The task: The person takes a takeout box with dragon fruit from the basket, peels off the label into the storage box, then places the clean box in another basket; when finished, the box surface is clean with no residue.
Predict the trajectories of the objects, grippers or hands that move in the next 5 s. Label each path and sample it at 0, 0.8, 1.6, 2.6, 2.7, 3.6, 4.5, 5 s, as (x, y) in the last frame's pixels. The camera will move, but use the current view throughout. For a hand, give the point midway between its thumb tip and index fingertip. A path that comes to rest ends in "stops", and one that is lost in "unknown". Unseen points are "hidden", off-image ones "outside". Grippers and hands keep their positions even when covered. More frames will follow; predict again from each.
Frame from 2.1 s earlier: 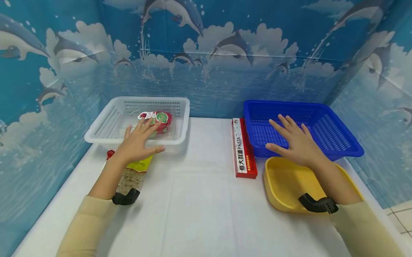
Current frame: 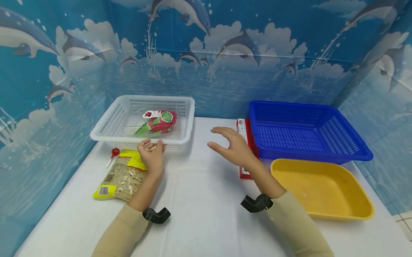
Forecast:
clear takeout box with dragon fruit: (154, 124) (154, 124) (154, 124) (152, 122) (152, 123) (146, 124) (147, 122) (147, 116)
white dragon fruit label: (153, 114) (153, 114) (153, 114) (152, 114) (151, 114) (145, 116) (147, 114) (149, 105)
right hand: (216, 137) (193, 119) (180, 111) (176, 118) (176, 118) (177, 114) (174, 114) (178, 107)

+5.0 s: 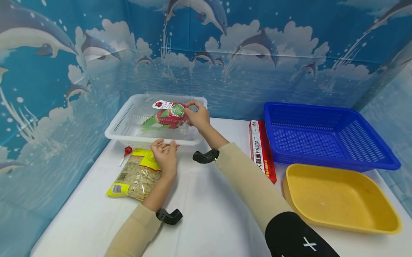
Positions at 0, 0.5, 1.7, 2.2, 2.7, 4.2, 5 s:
clear takeout box with dragon fruit: (163, 116) (170, 114) (199, 108) (211, 110) (223, 112) (233, 142) (233, 166)
white dragon fruit label: (163, 105) (169, 101) (200, 98) (214, 100) (226, 101) (236, 130) (232, 154)
right hand: (191, 107) (200, 104) (236, 101) (251, 103) (265, 106) (280, 133) (277, 157)

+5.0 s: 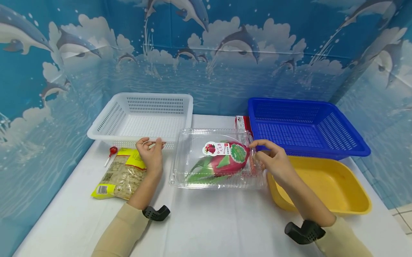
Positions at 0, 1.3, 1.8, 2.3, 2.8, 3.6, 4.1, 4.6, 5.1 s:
clear takeout box with dragon fruit: (218, 161) (213, 181) stops
white dragon fruit label: (216, 149) (212, 172) stops
left hand: (160, 138) (160, 138) (160, 138) (172, 144) (185, 155) (187, 165) stops
right hand: (259, 150) (253, 175) (252, 176) (251, 174) (248, 172) (233, 167) (230, 169) (229, 170) (225, 167)

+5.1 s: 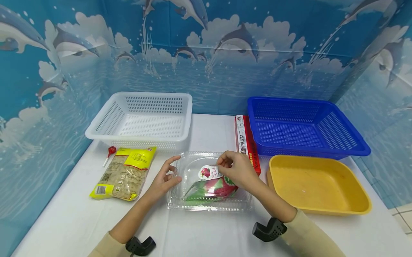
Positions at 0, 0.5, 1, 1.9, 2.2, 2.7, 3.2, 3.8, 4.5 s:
white dragon fruit label: (210, 172) (210, 172) (213, 170) (233, 168) (243, 168) (256, 168) (271, 170) (285, 172) (286, 182)
right hand: (225, 167) (225, 167) (228, 163) (249, 161) (259, 162) (273, 162) (289, 163) (302, 165) (298, 176)

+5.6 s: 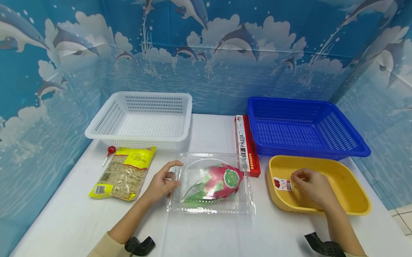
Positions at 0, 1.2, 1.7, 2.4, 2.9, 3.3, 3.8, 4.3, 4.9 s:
clear takeout box with dragon fruit: (211, 183) (211, 183) (212, 181) (224, 166) (240, 150) (254, 137) (270, 122) (283, 110) (294, 112)
left hand: (187, 174) (183, 178) (183, 175) (193, 159) (208, 141) (221, 130) (235, 113) (249, 101) (265, 101)
right hand: (298, 177) (305, 168) (321, 155) (329, 148) stops

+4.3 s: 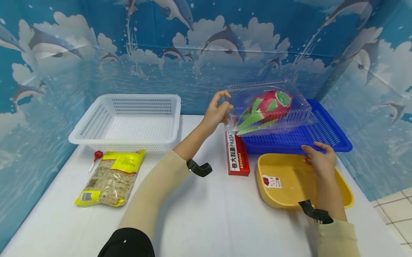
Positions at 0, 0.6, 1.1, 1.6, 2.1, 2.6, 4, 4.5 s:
clear takeout box with dragon fruit: (269, 109) (279, 111) (286, 117) (282, 123) (278, 127) (281, 127) (284, 127) (285, 127)
left hand: (236, 101) (252, 101) (262, 106) (266, 110) (270, 114) stops

